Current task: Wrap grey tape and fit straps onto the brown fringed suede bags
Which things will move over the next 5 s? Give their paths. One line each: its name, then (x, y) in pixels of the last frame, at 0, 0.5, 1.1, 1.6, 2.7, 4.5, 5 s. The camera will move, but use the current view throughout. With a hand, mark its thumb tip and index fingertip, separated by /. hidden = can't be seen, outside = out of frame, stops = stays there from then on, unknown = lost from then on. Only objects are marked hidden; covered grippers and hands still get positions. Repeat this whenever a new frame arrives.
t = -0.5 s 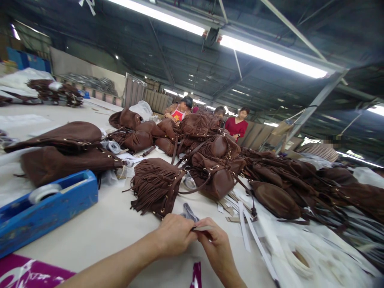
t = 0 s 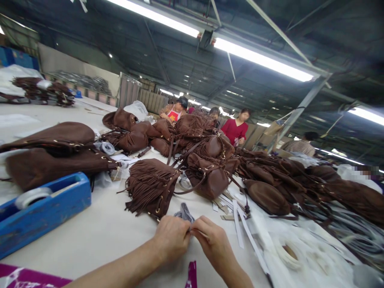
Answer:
coiled grey-wrapped strap: (185, 216) (188, 220) (188, 219) (188, 222) (191, 220) hidden (196, 210)
beige tape backing strip: (200, 232) (235, 202) hidden hidden hidden hidden hidden
right hand: (193, 229)/(190, 236) (218, 205)/(217, 213) (194, 228)/(192, 232) (194, 225)/(193, 228) (194, 241)/(189, 244) outside unknown

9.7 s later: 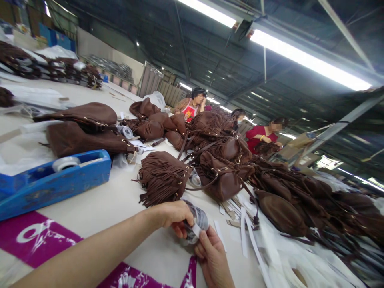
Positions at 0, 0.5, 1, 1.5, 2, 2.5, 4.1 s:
coiled grey-wrapped strap: (196, 223) (193, 219) (198, 219) (197, 221) (200, 219) (198, 220) (166, 249)
left hand: (192, 227)/(192, 227) (193, 226)/(192, 224) (179, 217)/(183, 220) (200, 224)/(197, 224) (195, 220)/(196, 226) (197, 215)/(196, 222) (153, 248)/(148, 258)

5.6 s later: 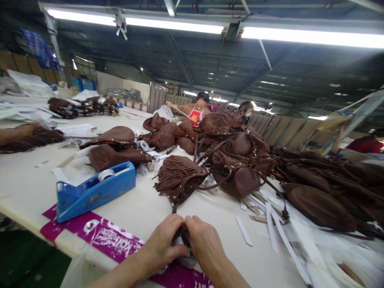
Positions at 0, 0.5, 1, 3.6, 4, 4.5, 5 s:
coiled grey-wrapped strap: (184, 246) (192, 246) (192, 233) (134, 200) stops
brown fringed suede bag: (180, 178) (180, 178) (180, 178) (187, 170) (187, 173) (186, 173) (186, 179)
left hand: (187, 248)/(188, 234) (192, 257)/(195, 262) (174, 232)/(190, 225) (183, 181)/(184, 185) (184, 183)/(184, 188) (183, 194)/(184, 192) (181, 198)/(183, 199)
right hand: (191, 233)/(185, 229) (201, 244)/(199, 243) (198, 246)/(191, 229) (183, 183)/(180, 177) (183, 196)/(175, 194) (186, 194)/(172, 182) (184, 189)/(175, 177)

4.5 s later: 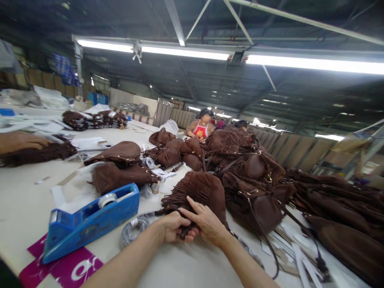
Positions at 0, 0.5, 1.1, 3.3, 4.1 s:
brown fringed suede bag: (197, 200) (196, 207) (201, 206) (198, 209) (197, 207)
translucent white wrapping sheet: hidden hidden hidden outside (188, 258)
left hand: (193, 226)/(195, 225) (191, 233)/(193, 235) (190, 232)/(190, 235) (195, 231)/(192, 240) (198, 238)/(193, 239)
right hand: (197, 227)/(181, 210) (194, 220)/(184, 203) (195, 224)/(187, 209) outside (199, 255)/(198, 246)

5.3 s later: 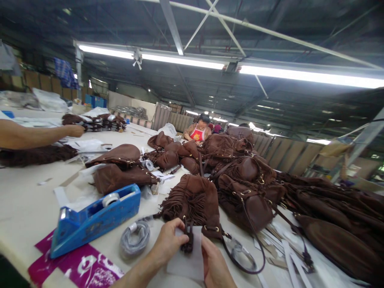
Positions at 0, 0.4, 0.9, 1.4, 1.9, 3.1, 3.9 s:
left hand: (185, 239)/(185, 234) (184, 239)/(185, 234) (184, 243)/(183, 234) (194, 241)/(190, 241) (195, 232)/(187, 237) (192, 235)/(200, 239) (202, 243)/(198, 242)
right hand: (200, 232)/(189, 233) (195, 237)/(188, 238) (188, 241)/(194, 248) (192, 236)/(196, 242) (189, 244)/(189, 238) (190, 241)/(188, 236) (193, 242)/(195, 254)

